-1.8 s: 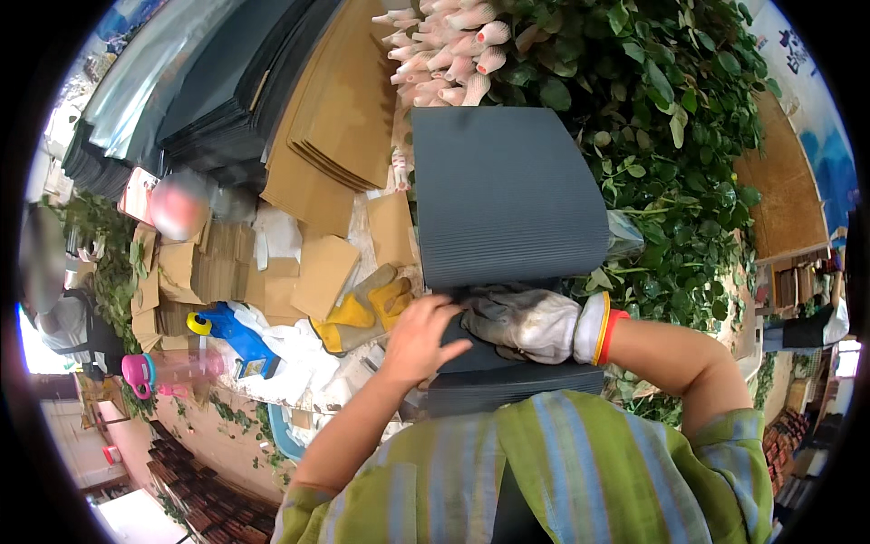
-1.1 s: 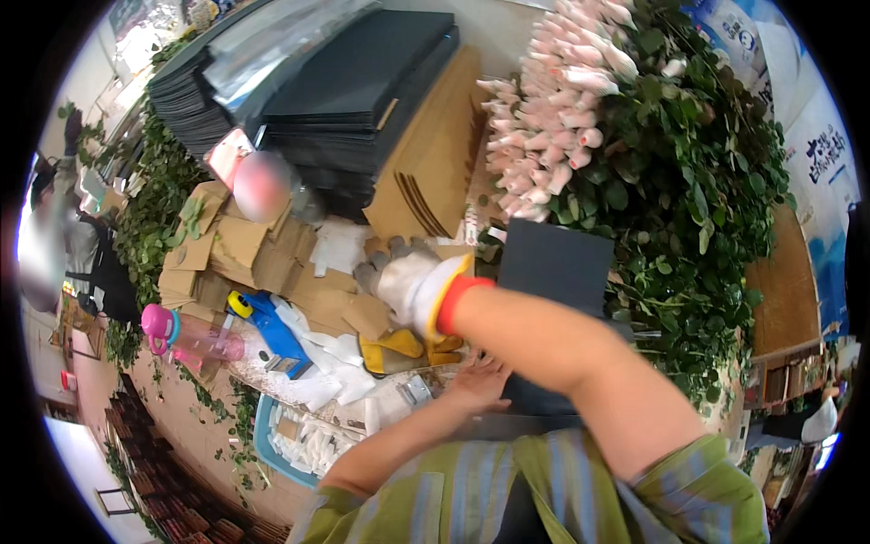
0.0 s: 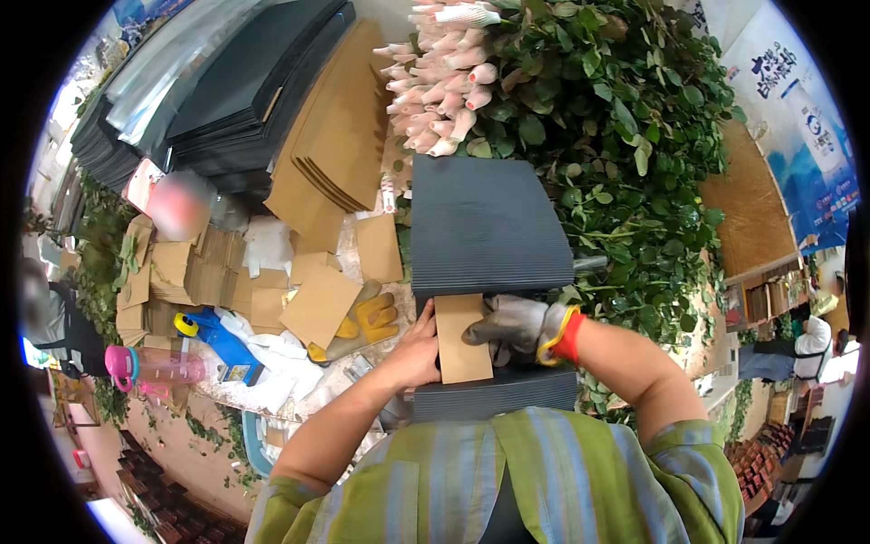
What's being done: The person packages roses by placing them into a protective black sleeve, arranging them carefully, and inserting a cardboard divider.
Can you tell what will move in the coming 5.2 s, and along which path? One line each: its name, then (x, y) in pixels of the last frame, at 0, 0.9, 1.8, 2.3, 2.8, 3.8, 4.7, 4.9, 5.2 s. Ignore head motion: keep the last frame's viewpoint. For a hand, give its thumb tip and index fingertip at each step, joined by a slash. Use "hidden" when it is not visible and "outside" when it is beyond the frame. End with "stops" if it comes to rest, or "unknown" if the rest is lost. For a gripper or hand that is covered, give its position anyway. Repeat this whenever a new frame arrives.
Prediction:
black corrugated wrapping sheet: (492, 279) (479, 288) (464, 283) (483, 281) (477, 297) (485, 310) stops
small cardboard divider: (462, 337) (457, 344) (445, 330) (475, 336) (475, 336) (454, 338) stops
bunch of netted roses: hidden hidden hidden hidden (638, 96) (524, 217) (529, 212) stops
long-stemmed pink rose: hidden hidden hidden hidden hidden hidden (545, 168) (496, 163) (575, 218)
left hand: (447, 372)/(462, 323) (434, 365)/(422, 340) (428, 367)/(439, 352) (472, 290)/(493, 247) (480, 289)/(462, 265) (446, 366)/(453, 359) (442, 360)/(449, 354) stops
right hand: (475, 334)/(473, 334) (466, 337)/(480, 334) (560, 217)/(560, 194) (553, 231)/(553, 213) (653, 180)/(675, 150) (581, 231)/(584, 205) (620, 195)/(607, 166) (578, 190)/(572, 146) (641, 206)/(635, 198)

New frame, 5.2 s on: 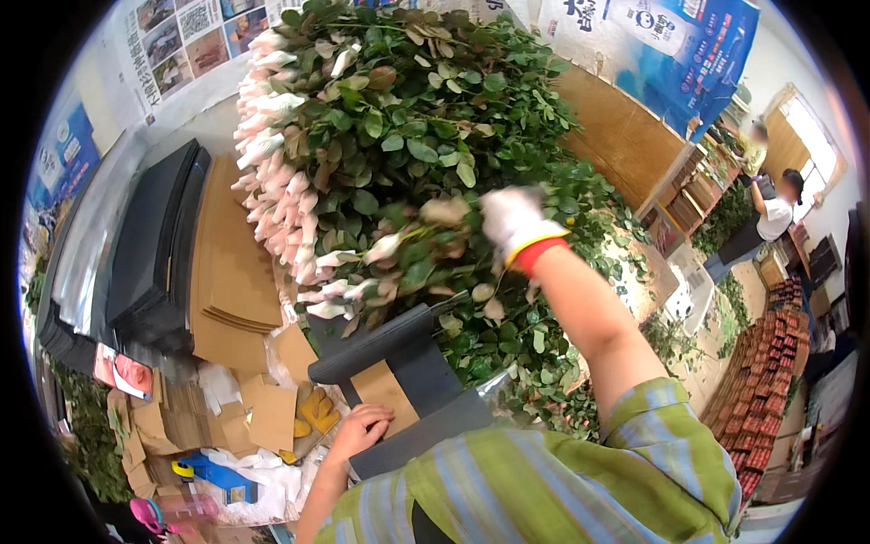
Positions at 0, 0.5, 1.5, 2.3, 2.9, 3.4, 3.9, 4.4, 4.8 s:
black corrugated wrapping sheet: (405, 370) (400, 368) (379, 355) stops
long-stemmed pink rose: hidden (451, 215) (441, 393) (438, 383) (441, 406) (449, 401) (430, 410) (418, 416) (422, 417)
long-stemmed pink rose: (428, 258) (456, 297) (456, 297) (455, 284) (433, 386) (446, 386) (427, 394) (420, 402) (419, 404)
long-stemmed pink rose: hidden hidden hidden hidden hidden hidden (407, 230) (403, 264) (391, 281)
left hand: (386, 424)/(390, 418) (389, 423)/(392, 418) (364, 404)/(380, 397) (387, 412)/(380, 393) (398, 440)/(396, 420) (399, 446)/(402, 430) (386, 441)/(383, 411) (380, 446)/(378, 416) (380, 448)/(380, 418)
right hand: (489, 211)/(482, 207) (509, 186)/(505, 186) (513, 355)/(495, 342) (495, 291)/(486, 275) (483, 377)/(469, 373) (460, 250)/(460, 235) (482, 233)/(469, 204) (465, 247)/(463, 242) (443, 268)/(444, 264)

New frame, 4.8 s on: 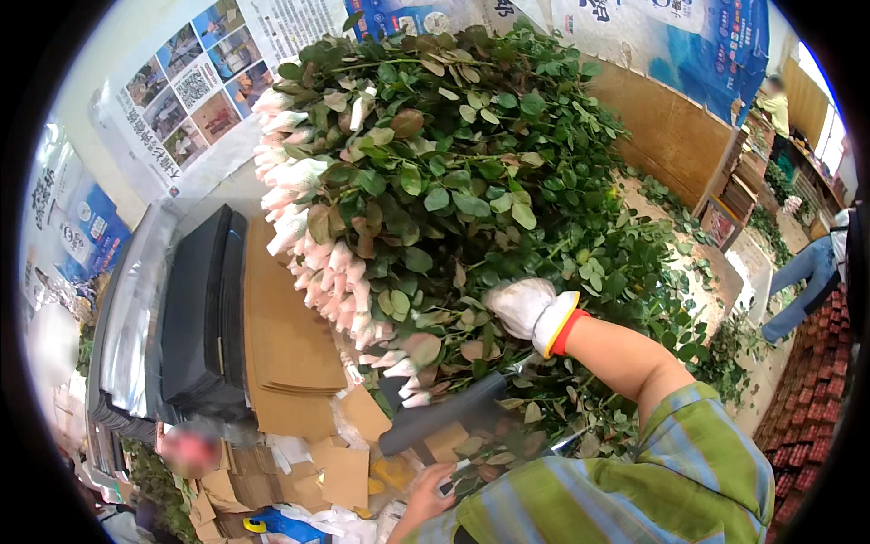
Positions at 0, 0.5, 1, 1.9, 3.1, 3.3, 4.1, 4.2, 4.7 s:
long-stemmed pink rose: (493, 446) (503, 439) (502, 452) (507, 439) (510, 436) (503, 440) (489, 443) stops
long-stemmed pink rose: (455, 333) (518, 247) (500, 427) (505, 423) (505, 422) (502, 422) (486, 429) stops
long-stemmed pink rose: hidden hidden hidden (531, 239) (508, 436) (486, 412) (477, 414) (468, 416) (467, 418)
bunch of white foam bud nets: hidden hidden hidden hidden hidden hidden (457, 450) (453, 452) (438, 456)
left hand: (455, 494)/(454, 466) (454, 488)/(455, 461) (457, 493)/(458, 467) (460, 476)/(450, 448) (458, 471)/(453, 446) (469, 472)/(459, 445) (470, 469)/(457, 445) (467, 466)/(447, 444) (403, 457)/(410, 458)
right hand: (508, 313)/(509, 308) (615, 241)/(587, 226) (564, 410)/(542, 397) (589, 249)/(567, 233) (558, 387)/(550, 381) (560, 390)/(555, 386) (497, 459)/(462, 442) (500, 455)/(465, 438) (513, 449)/(475, 436)

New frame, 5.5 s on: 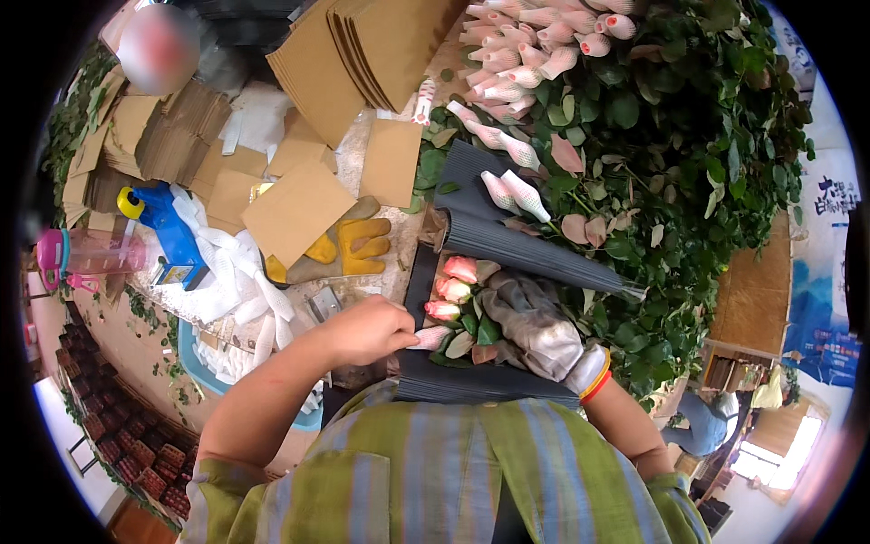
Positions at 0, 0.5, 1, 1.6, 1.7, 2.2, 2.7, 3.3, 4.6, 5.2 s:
long-stemmed pink rose: (473, 345) (471, 347) (473, 347) (465, 349) (465, 349) (462, 349) (447, 344) (445, 351) (474, 353) (478, 352)
long-stemmed pink rose: (473, 320) (470, 318) (479, 316) (475, 321) (475, 322) (472, 326) (452, 323) hidden (480, 336) (482, 333)
long-stemmed pink rose: (478, 296) (475, 297) (482, 295) (479, 294) (477, 295) (481, 302) (470, 301) (460, 311) (483, 320) hidden
long-stemmed pink rose: (489, 275) (487, 277) (492, 279) (492, 279) (492, 279) (492, 279) (492, 279) (492, 279) (495, 301) hidden
long-stemmed pink rose: (578, 234) (578, 234) (578, 234) (578, 234) (578, 234) (578, 234) (578, 234) (578, 234) (575, 241) (553, 313)
white foam bud net: (430, 337) (412, 330) hidden hidden hidden hidden hidden hidden hidden hidden
white foam bud net: (525, 194) (525, 194) (525, 194) (525, 194) (525, 194) (525, 194) (525, 194) (525, 194) (525, 194) (478, 279)
left hand: (403, 342)/(396, 331) (384, 337)/(369, 332) (428, 314)/(435, 299) (458, 332)/(459, 322) (473, 330)/(471, 324) (424, 350)/(447, 310) (418, 346)/(440, 311) (416, 343)/(437, 323) (417, 308)/(431, 294) (435, 314)/(444, 281)
right hand: (503, 343)/(486, 296) (502, 348)/(488, 298) (516, 340)/(510, 307) (497, 344)/(508, 330) (492, 349)/(504, 336) (490, 370)/(495, 357) (460, 344)/(480, 331) (478, 334)/(477, 322) (607, 295)/(615, 277) (603, 338)/(604, 316)

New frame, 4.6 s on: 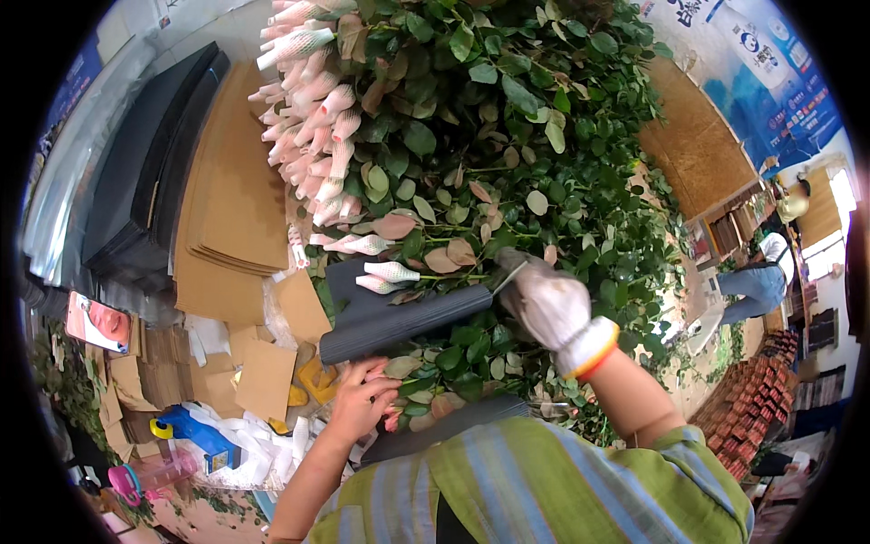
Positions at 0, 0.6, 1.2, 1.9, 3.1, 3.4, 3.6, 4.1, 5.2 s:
black corrugated wrapping sheet: (411, 330) (411, 330) (411, 330) (411, 330) (411, 330) (411, 330) (418, 321) (415, 354) (421, 371)
long-stemmed pink rose: (438, 378) hidden hidden hidden (406, 384) (406, 384) (406, 384) hidden hidden
long-stemmed pink rose: (428, 362) hidden hidden hidden (401, 351) (401, 351) (401, 351) hidden hidden
long-stemmed pink rose: (455, 275) (461, 350) (435, 365) (474, 353) (406, 368) (406, 368) (406, 368) hidden hidden
white foam bud net: (391, 272) (388, 363) (399, 378) (407, 372) (330, 399) (336, 412) stops
left hand: (390, 397)/(392, 382) (405, 393)/(395, 366) (408, 391)/(402, 362) (392, 371)/(404, 360) (323, 416)/(316, 389) (349, 431)/(340, 416) (353, 429)/(344, 415) (354, 387)/(324, 358) (374, 433)/(389, 415)
right hand: (522, 289)/(518, 270) (531, 333)/(517, 316) (435, 385)/(425, 363) (504, 351)/(507, 343) (488, 363)/(450, 328) (497, 296)/(479, 250) (500, 272)/(489, 262) (542, 183)/(463, 189) (477, 425)/(469, 398)

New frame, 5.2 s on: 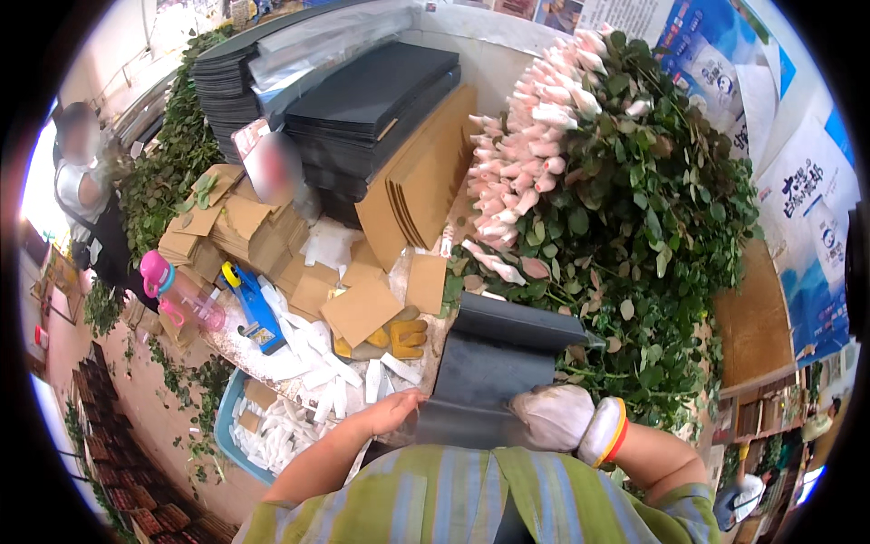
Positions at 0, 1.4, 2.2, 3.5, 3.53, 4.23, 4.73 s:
black corrugated wrapping sheet: (496, 374) (508, 369) (513, 362) stops
long-stemmed pink rose: hidden hidden (552, 289) (556, 302) (550, 303) (507, 411) (484, 419)
left hand: (422, 402)/(434, 402) (413, 426)/(436, 415) (467, 420)/(484, 367) (438, 398)/(445, 379) (441, 397)/(447, 381) (443, 363)/(455, 370) (439, 413)/(453, 398)
right hand: (519, 430)/(521, 410) (481, 390)/(477, 393) (496, 406)/(500, 397) (613, 346)/(619, 339) (609, 344)/(615, 336) (599, 425)/(598, 418) (619, 301)/(619, 295)

